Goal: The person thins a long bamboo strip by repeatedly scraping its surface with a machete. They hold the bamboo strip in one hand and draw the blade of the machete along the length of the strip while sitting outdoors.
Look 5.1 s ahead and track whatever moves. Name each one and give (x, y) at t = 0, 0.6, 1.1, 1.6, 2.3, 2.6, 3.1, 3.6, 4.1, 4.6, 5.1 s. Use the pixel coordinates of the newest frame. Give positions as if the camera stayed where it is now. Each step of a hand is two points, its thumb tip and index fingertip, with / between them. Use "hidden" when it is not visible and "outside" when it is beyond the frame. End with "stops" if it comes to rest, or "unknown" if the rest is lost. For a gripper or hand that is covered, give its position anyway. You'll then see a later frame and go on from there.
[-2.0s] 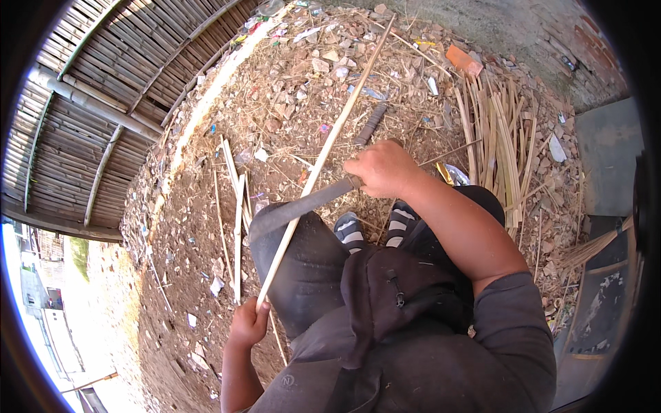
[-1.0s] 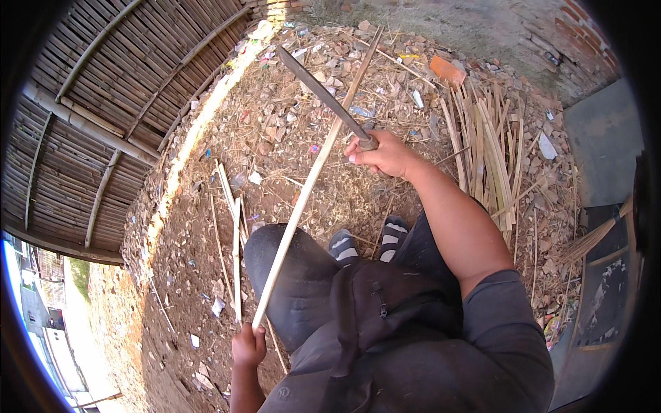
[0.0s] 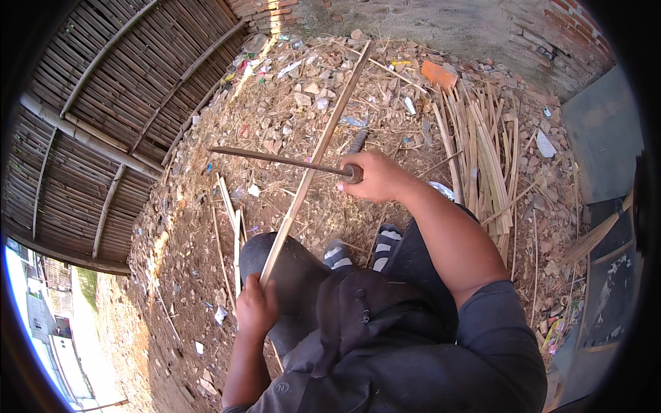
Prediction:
long bamboo strip: (297, 202) (282, 253) (281, 256) (280, 259) (282, 257) (285, 252) (276, 254) (279, 252) (283, 255) stops
machete: (294, 162) (295, 211) (294, 193) (306, 181) (306, 182) (297, 208) (301, 202) (293, 200) (295, 223) (302, 182) (293, 209)
left hand: (273, 284)/(262, 280) (265, 307)/(260, 314) (264, 304)/(260, 315) (262, 302)/(259, 313) (266, 302)/(260, 313) (269, 306)/(262, 316) (258, 308)/(253, 313) (259, 311)/(258, 321) stops
right hand: (341, 190)/(340, 178) (339, 213)/(341, 204) (341, 204)/(342, 197) (348, 198)/(347, 192) (348, 195)/(344, 186) (344, 211)/(343, 197) (347, 205)/(347, 194) (343, 204)/(343, 193) (344, 214)/(341, 203) (345, 198)/(346, 190) (342, 207)/(342, 201)

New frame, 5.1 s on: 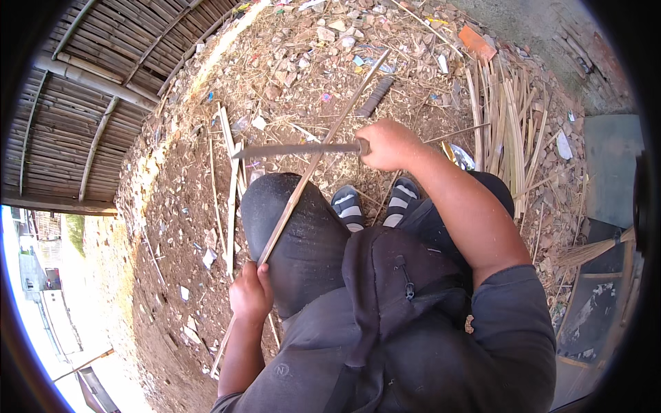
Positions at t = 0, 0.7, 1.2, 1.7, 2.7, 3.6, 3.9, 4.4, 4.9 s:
machete: (312, 149) (322, 138) (315, 138) (309, 164) (327, 120) (304, 163) (314, 132) (308, 159) (326, 126)
left hand: (264, 267)/(256, 275) (262, 261)/(253, 269) (260, 256)/(254, 265) (261, 259)/(255, 268) (252, 249)/(253, 267) (255, 248)/(257, 265) (254, 248)/(254, 262) (252, 251)/(256, 269) (255, 247)/(257, 268)
right hand: (370, 154)/(369, 147) (378, 146)/(378, 140) (371, 161)/(368, 152) (371, 160)/(370, 153) (373, 145)/(373, 135) (361, 167)/(362, 157) (369, 151)/(371, 143) (360, 168)/(364, 153) (373, 143)/(377, 137)

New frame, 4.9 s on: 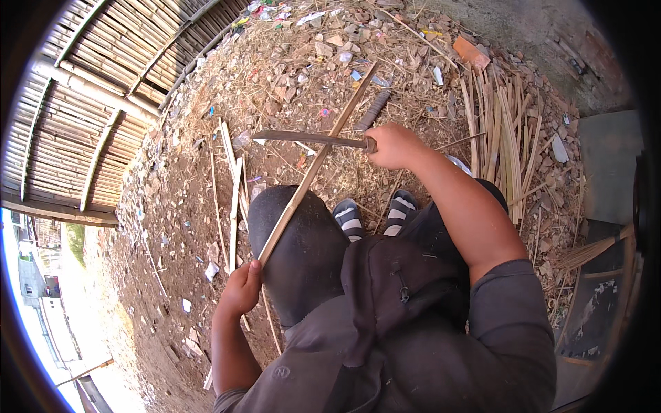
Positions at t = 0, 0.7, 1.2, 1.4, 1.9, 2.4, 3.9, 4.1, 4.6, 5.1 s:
long bamboo strip: (289, 211) (284, 204) (283, 209) (285, 211) (285, 212) (288, 214) (277, 219) (278, 220) (279, 220) (273, 218)
machete: (323, 139) (313, 154) (311, 148) (329, 126) (328, 124) (315, 160) (332, 122) (351, 98) (361, 102) (358, 95)
left hand: (256, 259)/(259, 280) (254, 257)/(255, 273) (254, 262)/(256, 278) (254, 262)/(256, 274) (254, 263)/(252, 277) (251, 273)/(250, 285) (241, 282)/(239, 294) (244, 286)/(240, 297) (241, 280)/(238, 289) (236, 286)/(236, 291)
right hand: (371, 155)/(374, 148) (368, 161)/(367, 154) (364, 162)/(365, 155) (374, 148)/(373, 143) (378, 148)/(379, 141) (373, 168)/(373, 161) (386, 144)/(385, 136) (393, 133)/(394, 128) (406, 129)/(408, 125) (404, 125)/(401, 116)

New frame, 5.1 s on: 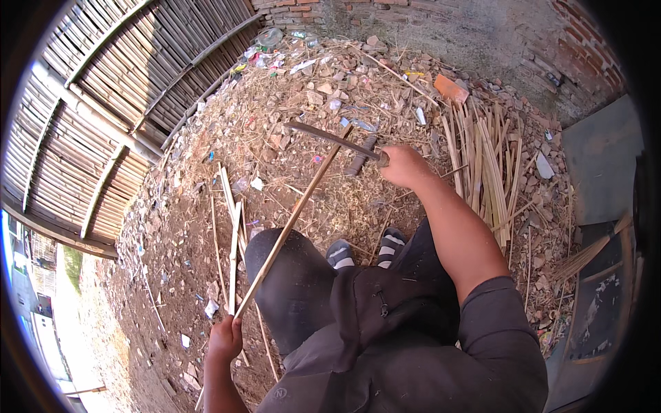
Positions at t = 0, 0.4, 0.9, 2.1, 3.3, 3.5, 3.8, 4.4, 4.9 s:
long bamboo strip: (271, 257) (266, 264) (267, 267) (295, 216) (279, 200) (297, 207) (312, 218) (310, 220) (305, 227)
machete: (344, 142) (346, 141) (364, 109) (433, 89) (408, 82) (409, 81) (381, 86) (352, 107) (331, 149)
left hand: (237, 319)/(237, 324) (232, 318)/(230, 324) (238, 326)/(237, 333) (257, 309)/(249, 313) (246, 306)/(258, 324) (250, 306)/(263, 325) (259, 307)/(269, 326) (261, 308)/(270, 326) (263, 305)/(265, 320)
right hand: (386, 167)/(383, 159) (386, 165)/(384, 160) (391, 149)/(396, 142) (408, 125)/(412, 130) (397, 135)/(407, 141) (397, 139)/(402, 140) (390, 143)/(395, 106) (383, 153)/(382, 113) (381, 173)/(366, 143)

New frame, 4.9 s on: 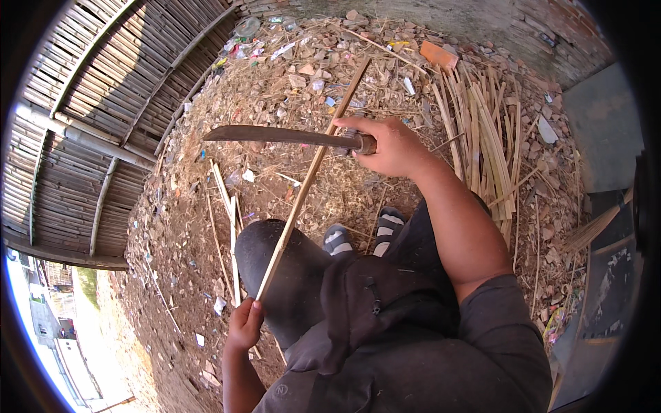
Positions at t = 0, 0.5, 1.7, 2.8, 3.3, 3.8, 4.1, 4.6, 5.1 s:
long bamboo strip: (292, 218) (286, 215) (243, 173) (275, 244) (273, 254) (272, 250) (274, 249) (267, 242) (293, 233)
machete: (302, 136) (296, 163) (377, 63) (292, 159) (290, 195) (314, 136) (328, 131) (348, 88) (329, 103)
left hand: (257, 301)/(262, 316) (256, 295)/(258, 306) (280, 147)/(262, 160) (257, 295)/(253, 305) (254, 298)/(248, 308) (251, 295)/(243, 305) (251, 294)/(241, 304) (242, 295)/(239, 304) (261, 302)/(256, 308)
right hand: (360, 154)/(339, 124) (354, 170)/(352, 156) (392, 113)/(403, 105) (339, 182)/(339, 176) (342, 195)/(340, 188) (359, 158)/(358, 154) (362, 158)/(365, 154) (366, 138)/(372, 130) (335, 155)/(334, 153)

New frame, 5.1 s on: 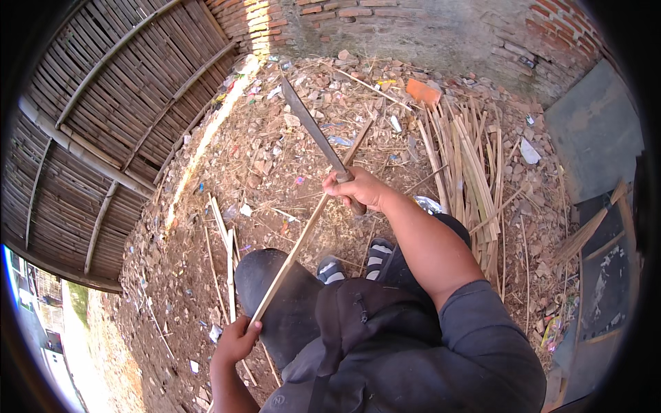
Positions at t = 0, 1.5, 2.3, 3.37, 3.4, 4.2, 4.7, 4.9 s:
long bamboo strip: (290, 260) (281, 245) (282, 245) (278, 238) (277, 238) (280, 244) (286, 246) (289, 246)
machete: (322, 144) (289, 209) (294, 205) (312, 169) (313, 169) (295, 192) (293, 229) (327, 153)
right hand: (328, 190)/(327, 188) (335, 224)/(331, 218) (335, 212)/(336, 207) (347, 196)/(344, 188) (350, 191)/(348, 184) (337, 206)/(336, 198) (339, 221)/(333, 213) (362, 183)/(364, 176)

